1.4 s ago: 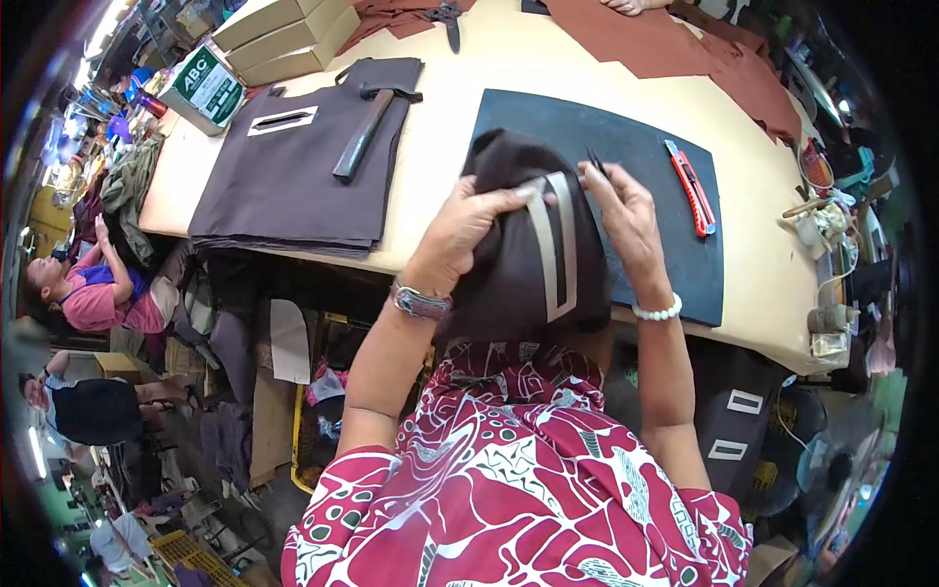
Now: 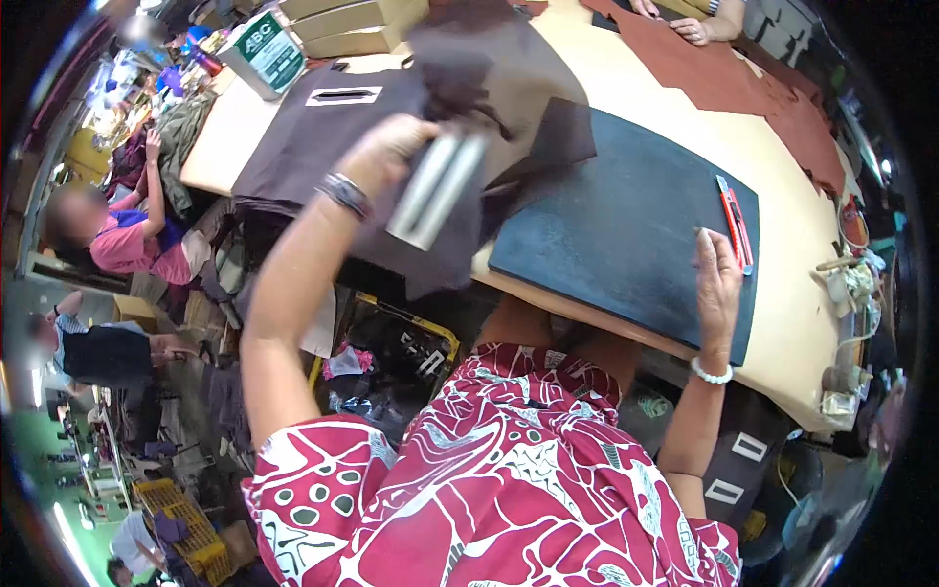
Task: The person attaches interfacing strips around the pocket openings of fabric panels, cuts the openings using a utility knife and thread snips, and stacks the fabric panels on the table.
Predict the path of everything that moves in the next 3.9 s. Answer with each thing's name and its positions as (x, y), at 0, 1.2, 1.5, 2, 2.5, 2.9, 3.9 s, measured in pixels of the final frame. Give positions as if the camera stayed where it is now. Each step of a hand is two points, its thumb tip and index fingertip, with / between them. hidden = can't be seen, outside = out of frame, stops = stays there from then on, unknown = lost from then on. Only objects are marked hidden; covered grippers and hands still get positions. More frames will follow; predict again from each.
dark brown fabric panel with white pocket strip: (477, 147) (592, 239) (599, 233) (554, 237) (569, 237) (568, 242) (582, 237)
black thread snips: (700, 238) (717, 204) (713, 130) (675, 211) (631, 284) (628, 281) (633, 295)
left hand: (450, 131)/(454, 134) (590, 242)/(603, 223) (637, 284)/(642, 266) (608, 226)/(609, 213) (606, 235)/(608, 228) (604, 246)/(607, 237) (623, 249)/(624, 237)
right hand: (703, 235)/(695, 231) (697, 202)/(696, 219) (689, 122)/(697, 128) (550, 111)/(556, 99) (645, 273)/(637, 277) (638, 263)/(636, 266) (652, 280)/(649, 284)

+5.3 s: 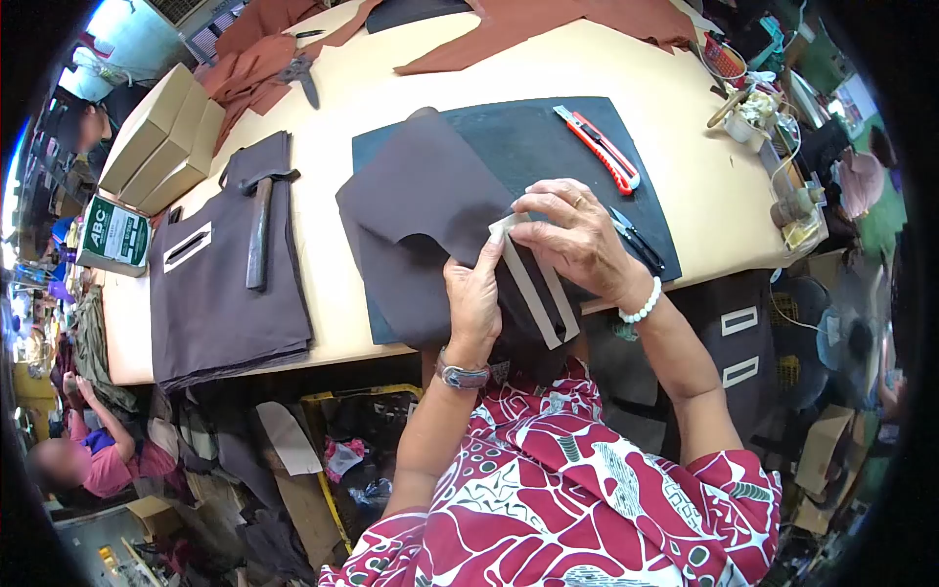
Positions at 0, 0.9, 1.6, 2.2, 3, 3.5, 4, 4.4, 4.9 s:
dark brown fabric panel with white pocket strip: (448, 235) (434, 260) (460, 309) (469, 304) (442, 302) (434, 302) (419, 146) (524, 195) (510, 206)
left hand: (497, 233)/(495, 220) (451, 216)/(449, 203) (510, 269)/(514, 257) (490, 270)/(497, 258) (446, 265)/(440, 255) (441, 267)/(416, 262) (486, 218)/(459, 173) (499, 259)/(514, 239) (517, 262)/(503, 253)
right hand: (528, 238)/(525, 230) (527, 280)/(529, 240) (550, 271)/(542, 226) (562, 270)/(563, 240) (522, 258)/(540, 203) (446, 257)/(441, 197) (510, 84)/(503, 68) (685, 224)/(725, 201) (563, 264)/(557, 240)

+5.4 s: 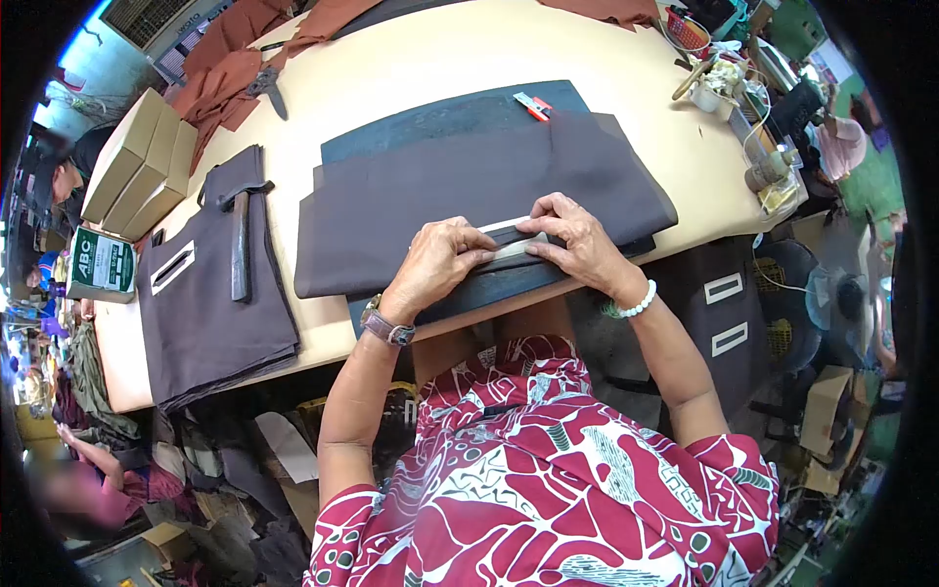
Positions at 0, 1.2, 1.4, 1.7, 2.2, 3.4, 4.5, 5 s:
dark brown fabric panel with white pocket strip: (484, 198) (475, 208) (480, 196) (474, 209) (357, 213) (170, 265) (188, 296) (218, 310)
left hand: (489, 255)/(488, 245) (428, 286)/(420, 274) (430, 285)/(422, 270) (384, 195)/(358, 167) (254, 184)/(254, 177) (118, 349)/(110, 344) (130, 363)/(111, 367) (164, 385)/(148, 386)
right hand: (531, 250)/(526, 230) (498, 247)/(500, 199) (441, 265)/(434, 221) (436, 227)/(442, 170) (375, 157)/(370, 144) (249, 253)/(228, 248) (224, 266)/(210, 266) (264, 316)/(251, 321)

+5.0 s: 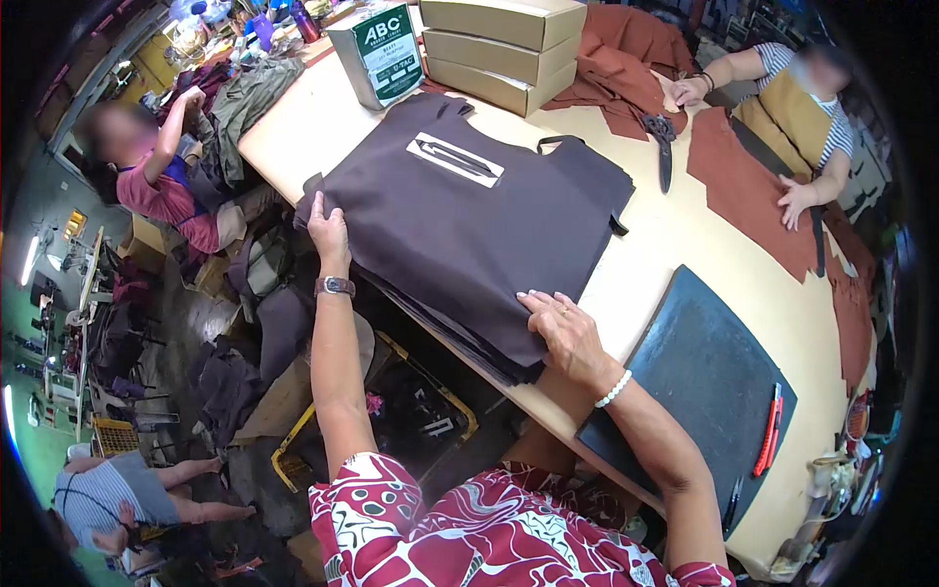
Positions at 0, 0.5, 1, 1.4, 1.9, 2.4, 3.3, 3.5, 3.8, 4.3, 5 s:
dark brown fabric panel with white pocket strip: (462, 235) (463, 237) (475, 229) (475, 231) (477, 229) (453, 211) (479, 213) stops
dark-handled hammer: hidden hidden hidden hidden hidden (567, 232) (563, 235) (582, 230) (589, 221) stops
left hand: (338, 213)/(318, 192) (421, 161)/(423, 135) (452, 155)/(463, 147) (451, 150)/(462, 148) (451, 148)/(462, 146) (540, 189)/(531, 163) (535, 185)/(527, 150) (534, 187)/(530, 157) (549, 200)/(542, 172) (702, 390)/(717, 344) (711, 457)/(727, 421)
right hand: (544, 331)/(535, 323) (535, 337)/(524, 323) (538, 333)/(527, 316) (534, 346)/(530, 322) (516, 345)/(519, 306) (588, 234)/(600, 230) (567, 215)/(582, 186) (579, 216)/(600, 204) (680, 423)/(696, 406) outside (682, 573)/(694, 575)

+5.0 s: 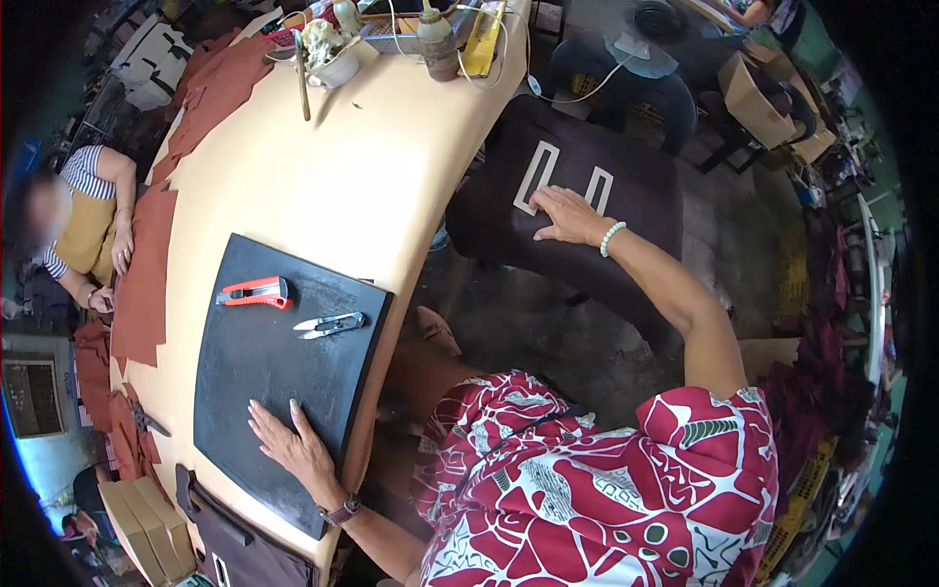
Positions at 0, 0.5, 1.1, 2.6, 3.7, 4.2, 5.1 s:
dark brown fabric panel with white pocket strip: (602, 205) (603, 228) (584, 262) (276, 504) (279, 469) (265, 482) (263, 471)
black thread snips: (330, 324) (330, 324) (330, 324) hidden (284, 395) (243, 510) (243, 510)
red utility knife: (255, 293) (255, 293) (255, 293) (255, 293) (255, 293) (255, 293) (222, 327)
left hand: (293, 406)/(253, 402) (292, 406)/(255, 401) (319, 409)/(256, 400) (330, 469)/(283, 445) (354, 429)/(311, 406) (287, 480)/(246, 473) (264, 469)/(222, 468)
right hand: (537, 236)/(538, 210) (567, 232)/(571, 221) (636, 227)/(644, 201) (242, 401)/(242, 384) (315, 361)/(315, 351) (238, 470)/(221, 460) (217, 350)/(222, 330)

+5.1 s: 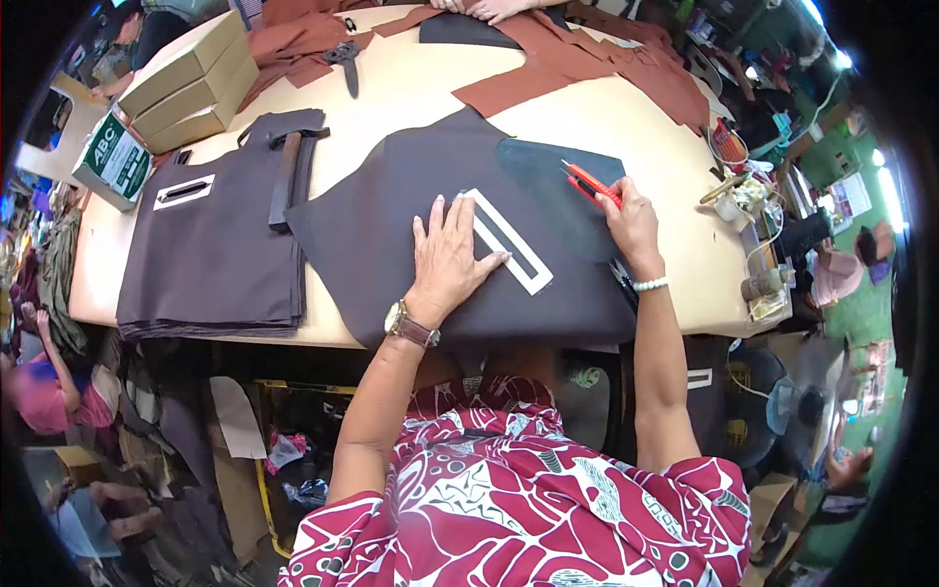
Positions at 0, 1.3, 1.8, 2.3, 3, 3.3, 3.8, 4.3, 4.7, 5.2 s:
dark brown fabric panel with white pocket strip: (455, 242) (439, 245) (439, 245) (439, 245) (439, 245) (439, 245) (453, 239) (457, 253) (469, 252) (478, 263)
black thread snips: (622, 282) (622, 282) (622, 282) (622, 282) (622, 282) (622, 282) (622, 282) (627, 278) (604, 244) (539, 262)
red utility knife: (593, 186) (504, 225) (499, 202) (512, 217) (549, 261) (568, 281) (616, 194) (619, 204) stops
left hand: (504, 255)/(468, 198) (508, 263)/(462, 196) (507, 264)/(465, 201) (507, 265)/(466, 204) (507, 265)/(467, 205) (508, 265)/(466, 203) (360, 229)/(334, 207) (388, 176)/(389, 192) (417, 187)/(427, 201) (472, 206)/(470, 220)
right hand: (599, 194)/(614, 198) (523, 251)/(515, 222) (518, 209)/(507, 203) (534, 226)/(523, 221) (571, 276)/(556, 259) (588, 302)/(573, 274) (627, 197)/(627, 193) (634, 273)/(645, 263) (592, 234)/(585, 223) (525, 241)/(512, 230)

